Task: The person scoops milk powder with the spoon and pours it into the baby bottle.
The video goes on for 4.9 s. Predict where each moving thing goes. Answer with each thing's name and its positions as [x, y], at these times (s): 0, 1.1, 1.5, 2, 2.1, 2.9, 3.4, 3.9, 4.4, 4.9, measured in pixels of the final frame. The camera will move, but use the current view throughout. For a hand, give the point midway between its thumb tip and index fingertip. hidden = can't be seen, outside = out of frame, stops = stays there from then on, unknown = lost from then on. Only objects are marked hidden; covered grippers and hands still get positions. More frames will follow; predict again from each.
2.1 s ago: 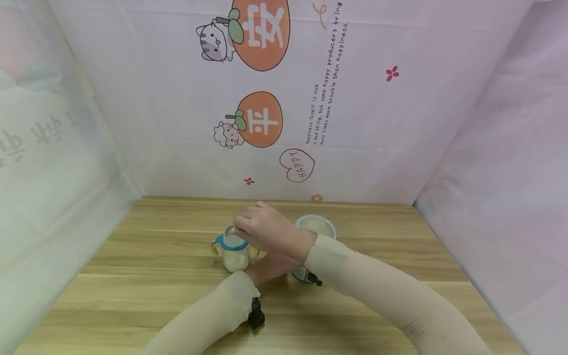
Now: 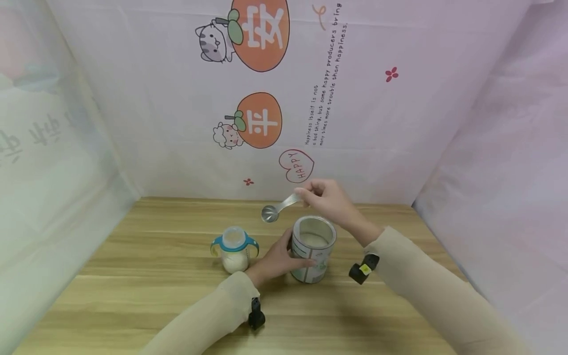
metal measuring spoon: [281, 206] [327, 226] [320, 231] [320, 242] [320, 242] [320, 231] [321, 229] [310, 235] [309, 237] [320, 230]
right hand: [306, 198] [336, 222] [329, 229] [327, 241] [328, 241] [336, 225] [336, 222] [319, 234] [319, 232] [337, 221]

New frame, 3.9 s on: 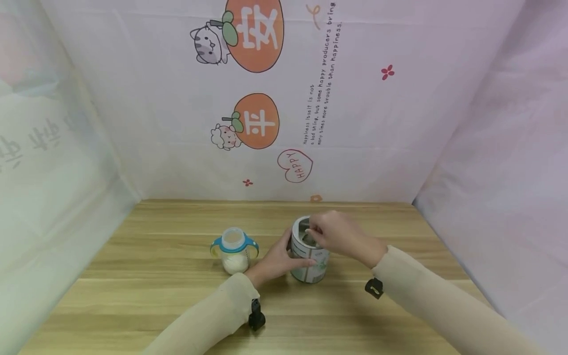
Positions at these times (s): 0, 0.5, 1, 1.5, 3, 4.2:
metal measuring spoon: [308, 235] [307, 236] [318, 230] [324, 224] [326, 218] [259, 209]
right hand: [318, 233] [317, 232] [336, 220] [347, 217] [352, 212] [285, 200]

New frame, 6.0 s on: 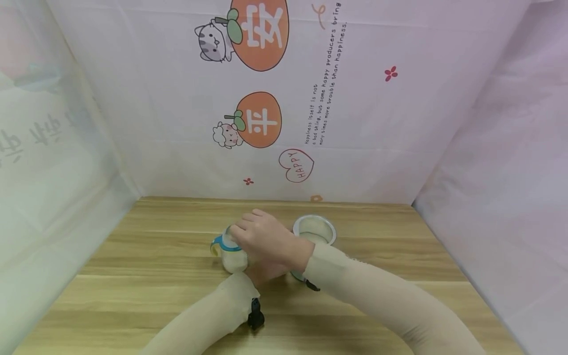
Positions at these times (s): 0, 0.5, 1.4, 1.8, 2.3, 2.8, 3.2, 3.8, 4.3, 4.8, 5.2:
metal measuring spoon: [230, 232] [238, 228] [291, 207] [319, 212] [320, 230] [307, 230] [305, 235] [308, 232] [321, 227] [326, 225] [316, 230]
right hand: [240, 236] [247, 229] [310, 203] [337, 208] [327, 222] [321, 224] [313, 228] [325, 224] [343, 219] [348, 219] [325, 224]

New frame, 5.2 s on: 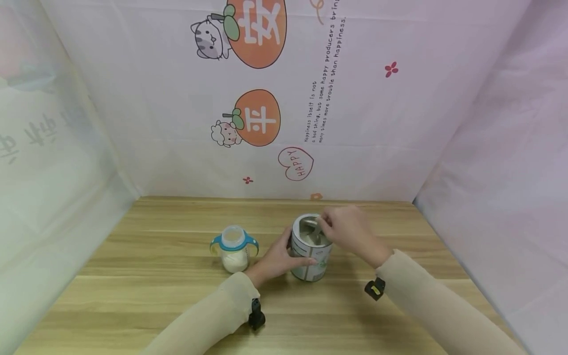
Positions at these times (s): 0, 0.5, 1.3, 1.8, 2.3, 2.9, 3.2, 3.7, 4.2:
metal measuring spoon: [316, 229] [308, 237] [326, 223] [326, 227] [326, 229] [327, 221] [323, 215] [293, 204] [260, 207]
right hand: [325, 223] [315, 235] [351, 217] [348, 219] [350, 221] [352, 215] [351, 210] [322, 197] [287, 197]

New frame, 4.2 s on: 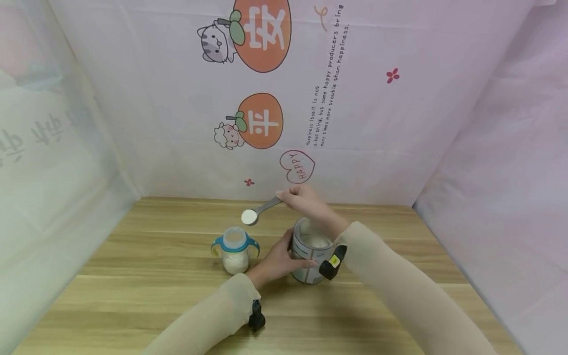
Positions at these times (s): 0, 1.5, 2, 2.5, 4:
metal measuring spoon: [263, 208] [235, 236] [232, 229] [243, 227] [321, 223]
right hand: [289, 199] [242, 234] [241, 236] [253, 222] [331, 216]

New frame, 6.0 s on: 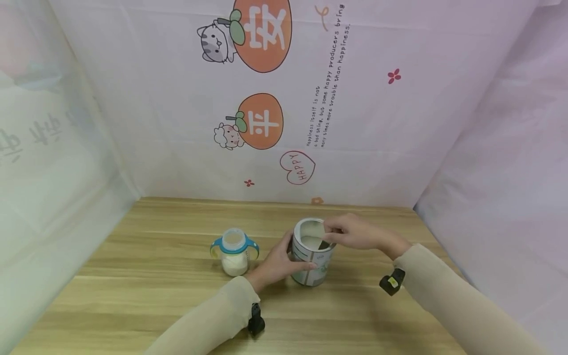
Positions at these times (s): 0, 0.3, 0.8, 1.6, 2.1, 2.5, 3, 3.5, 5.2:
metal measuring spoon: [324, 243] [323, 240] [327, 227] [328, 225] [322, 230] [319, 216] [276, 211] [248, 219] [239, 228]
right hand: [334, 239] [338, 232] [351, 219] [352, 220] [344, 221] [343, 206] [302, 202] [270, 209] [250, 230]

